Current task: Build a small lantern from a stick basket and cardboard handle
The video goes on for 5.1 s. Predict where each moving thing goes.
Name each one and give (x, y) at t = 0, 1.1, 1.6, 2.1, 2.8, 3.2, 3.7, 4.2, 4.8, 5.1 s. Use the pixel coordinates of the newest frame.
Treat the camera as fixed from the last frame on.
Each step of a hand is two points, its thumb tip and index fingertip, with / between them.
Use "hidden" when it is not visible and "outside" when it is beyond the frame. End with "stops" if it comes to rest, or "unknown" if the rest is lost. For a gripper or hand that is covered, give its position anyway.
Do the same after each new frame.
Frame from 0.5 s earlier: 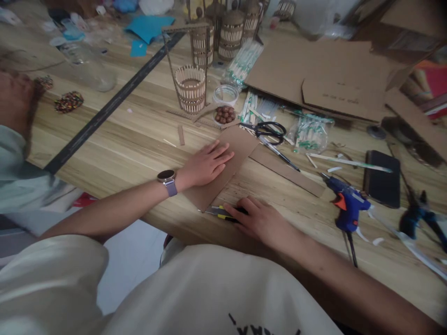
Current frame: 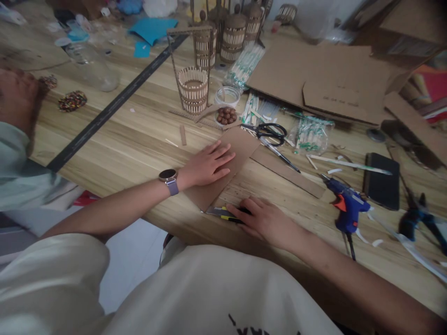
brown cardboard sheet: (222, 167) (197, 139) (213, 152) stops
narrow cardboard strip: hidden (220, 188) (283, 149) (283, 145) (249, 145) (242, 146) (243, 146) (243, 139) (263, 154) (259, 156)
yellow and black utility knife: (235, 217) (257, 224) stops
left hand: (228, 171)/(233, 155) (201, 159)/(211, 125) (260, 178)/(255, 187) (267, 188)/(250, 190) (259, 169)/(251, 174) (260, 173)/(248, 177) (260, 174)/(248, 180) (258, 175)/(242, 178) (257, 187)/(255, 188) (252, 186)/(253, 189)
right hand: (238, 222)/(227, 209) (232, 182)/(227, 184) (284, 141)/(279, 142) (263, 172)/(261, 178) (256, 191)/(252, 187) (256, 189)/(252, 185) (260, 189)/(254, 190) (258, 190)/(253, 191) (259, 188)/(255, 183) (260, 188)/(253, 185)

